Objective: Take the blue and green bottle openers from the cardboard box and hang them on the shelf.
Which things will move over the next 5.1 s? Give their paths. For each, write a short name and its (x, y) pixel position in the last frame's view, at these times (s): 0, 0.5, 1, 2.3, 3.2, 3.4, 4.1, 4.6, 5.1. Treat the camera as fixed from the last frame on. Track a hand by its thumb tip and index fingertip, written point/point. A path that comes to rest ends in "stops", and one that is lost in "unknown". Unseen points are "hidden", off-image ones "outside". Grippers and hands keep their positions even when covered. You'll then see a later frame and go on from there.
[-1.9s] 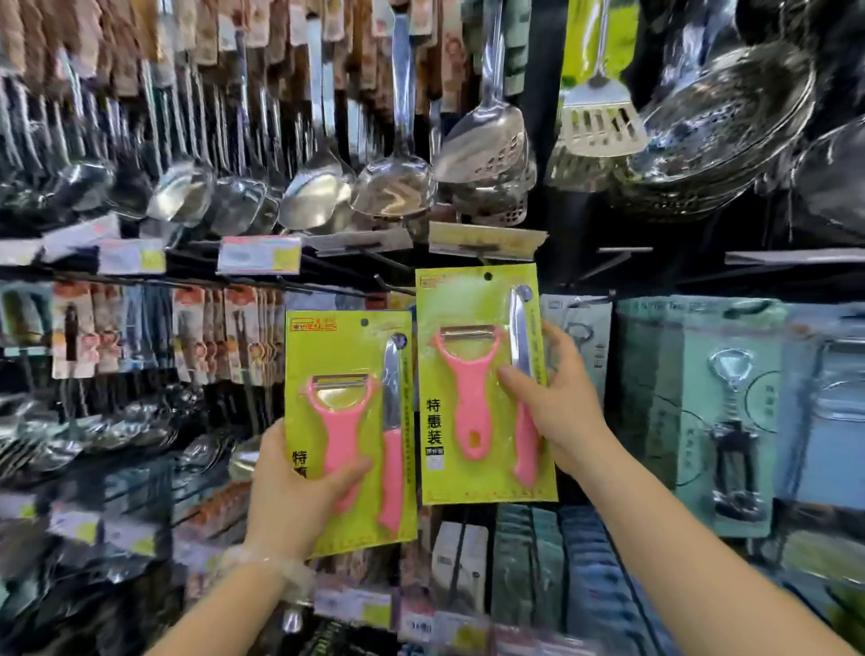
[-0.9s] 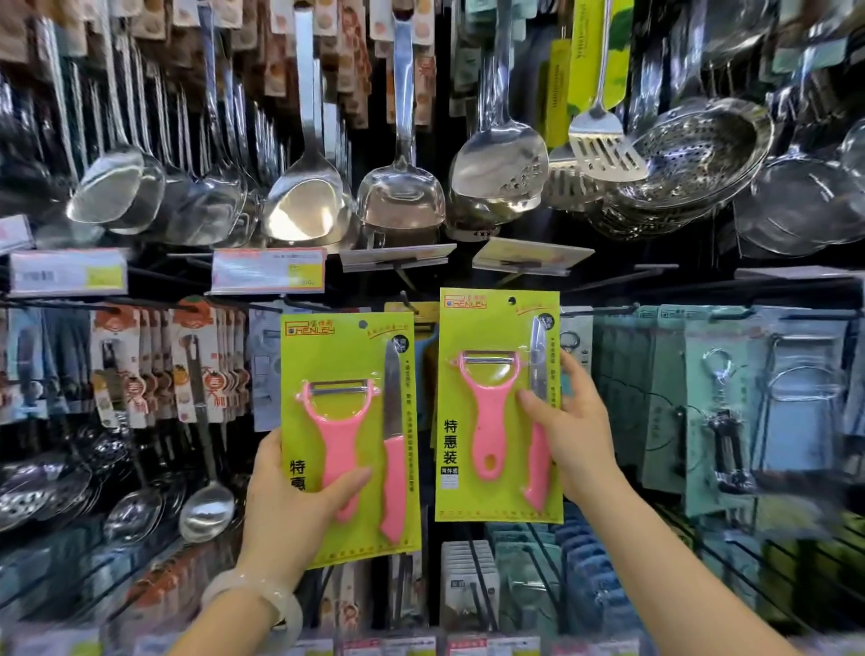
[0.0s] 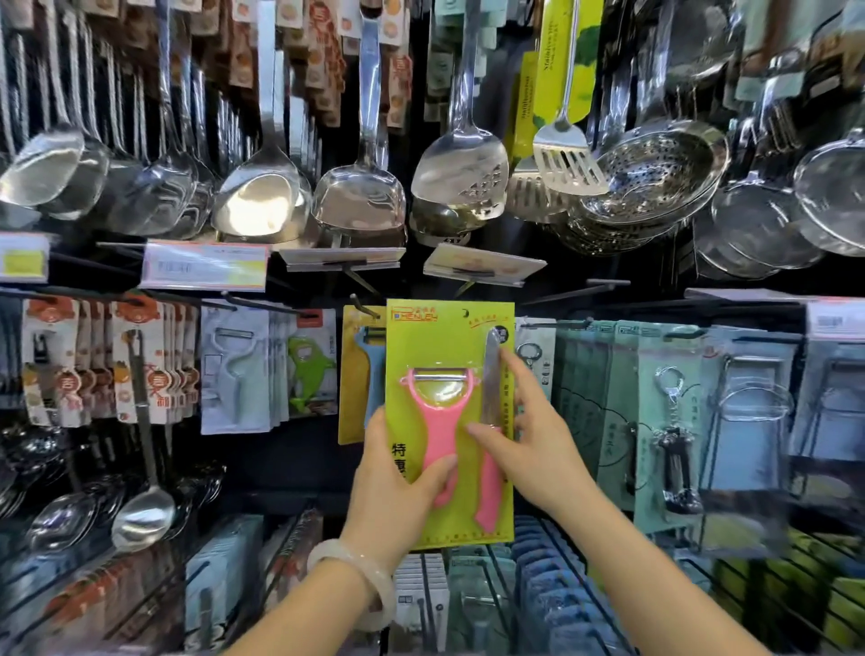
pink peeler and knife pack: (450, 422) (458, 417) (452, 402) hidden hidden hidden hidden hidden hidden
left hand: (454, 453)/(400, 396) (461, 439)/(419, 402) (461, 466)/(415, 387) unknown
right hand: (461, 419)/(495, 337) (473, 407)/(497, 335) (490, 438)/(529, 377) unknown

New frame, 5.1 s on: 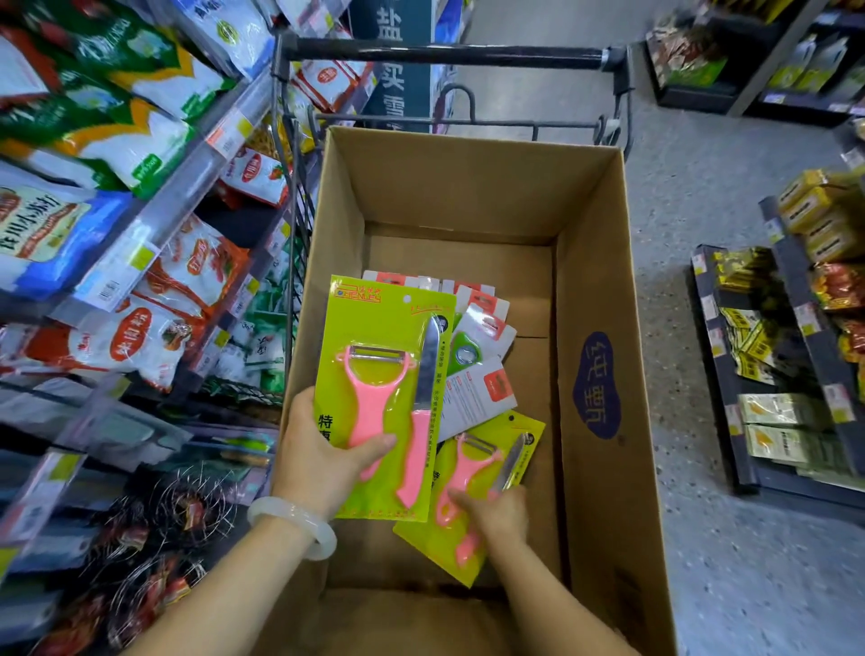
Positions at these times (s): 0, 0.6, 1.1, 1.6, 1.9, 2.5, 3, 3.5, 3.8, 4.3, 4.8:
pink peeler and knife pack: (380, 398) (312, 389) hidden hidden hidden hidden hidden hidden hidden hidden hidden
pink peeler and knife pack: (470, 492) (483, 365) hidden hidden hidden hidden hidden hidden hidden hidden hidden
left hand: (395, 434)/(344, 388) (342, 432)/(217, 347) unknown
right hand: (451, 492)/(498, 497) (483, 369)/(515, 343) unknown

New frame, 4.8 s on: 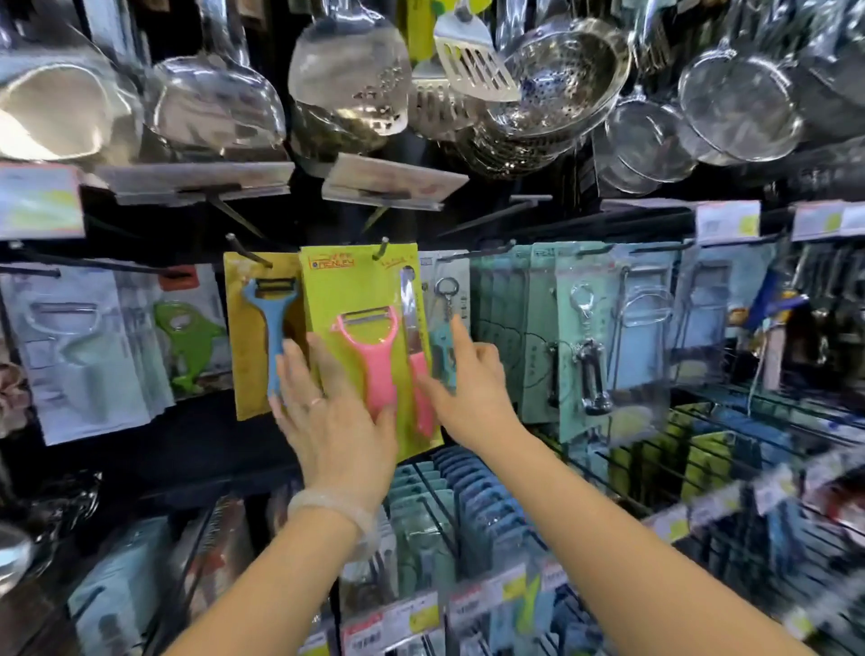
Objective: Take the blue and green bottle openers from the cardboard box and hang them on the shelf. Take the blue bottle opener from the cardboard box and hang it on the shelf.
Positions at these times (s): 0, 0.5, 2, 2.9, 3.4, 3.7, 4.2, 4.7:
left hand: (391, 398)/(307, 328) (754, 555)/(718, 463) outside outside outside outside outside outside
right hand: (417, 366)/(456, 307) (739, 554)/(758, 486) outside outside outside outside outside outside

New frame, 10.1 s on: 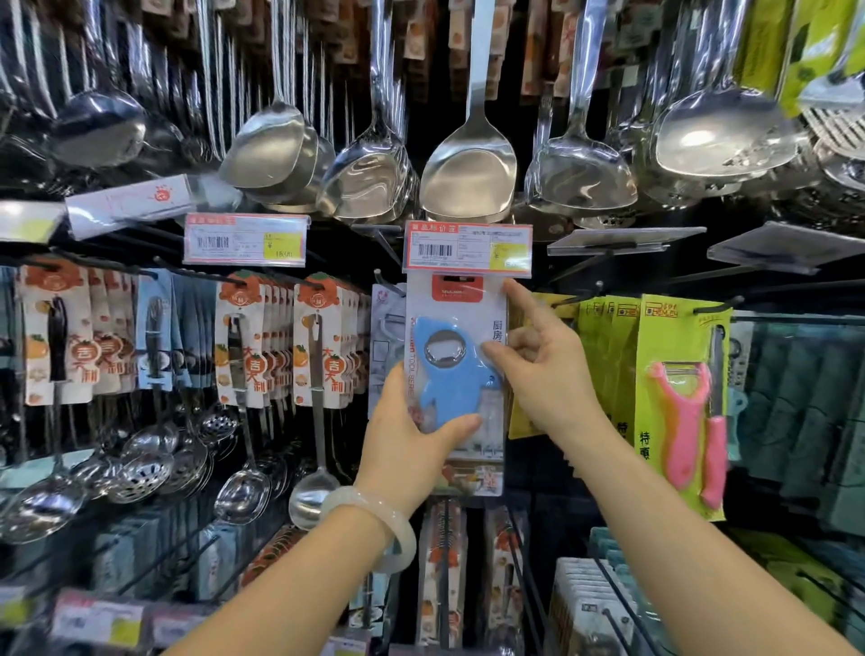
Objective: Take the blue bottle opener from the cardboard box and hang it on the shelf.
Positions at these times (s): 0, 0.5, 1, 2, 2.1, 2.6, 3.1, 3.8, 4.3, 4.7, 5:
blue dolphin bottle opener pack: (454, 383) (459, 397) (460, 362) hidden hidden hidden hidden hidden hidden hidden hidden
left hand: (480, 416)/(441, 354) (478, 424)/(446, 368) (465, 446)/(402, 380) unknown
right hand: (482, 341)/(502, 274) (486, 344)/(504, 285) (481, 350)/(498, 306) unknown

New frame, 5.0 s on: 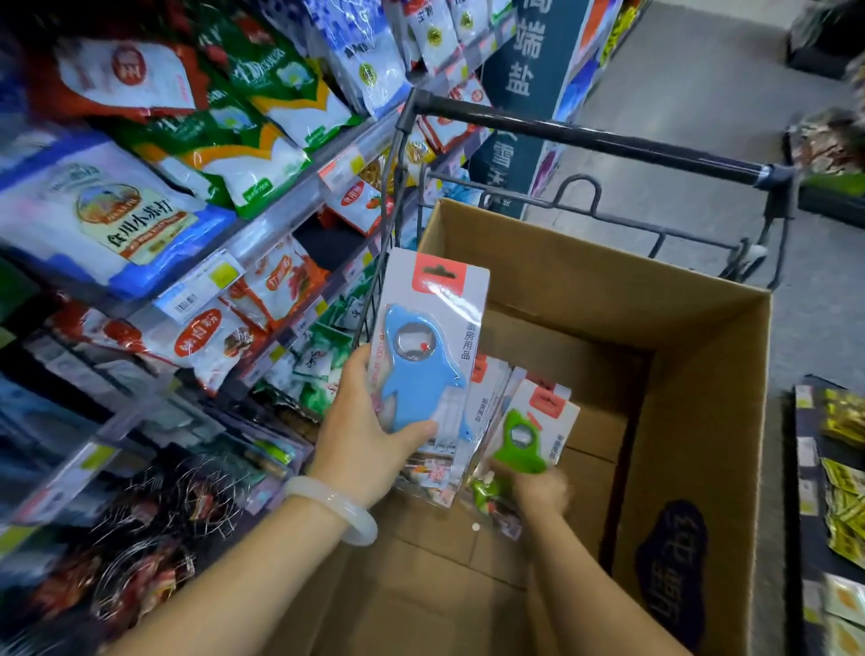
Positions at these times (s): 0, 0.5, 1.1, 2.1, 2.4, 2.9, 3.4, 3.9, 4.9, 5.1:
blue dolphin bottle opener pack: (423, 368) (330, 375) hidden hidden hidden hidden hidden hidden hidden hidden
green dolphin bottle opener pack: (523, 453) (495, 381) hidden hidden hidden hidden hidden hidden hidden hidden
left hand: (439, 421)/(391, 338) (350, 445)/(273, 336) unknown
right hand: (485, 458)/(519, 473) (498, 406)/(515, 381) unknown

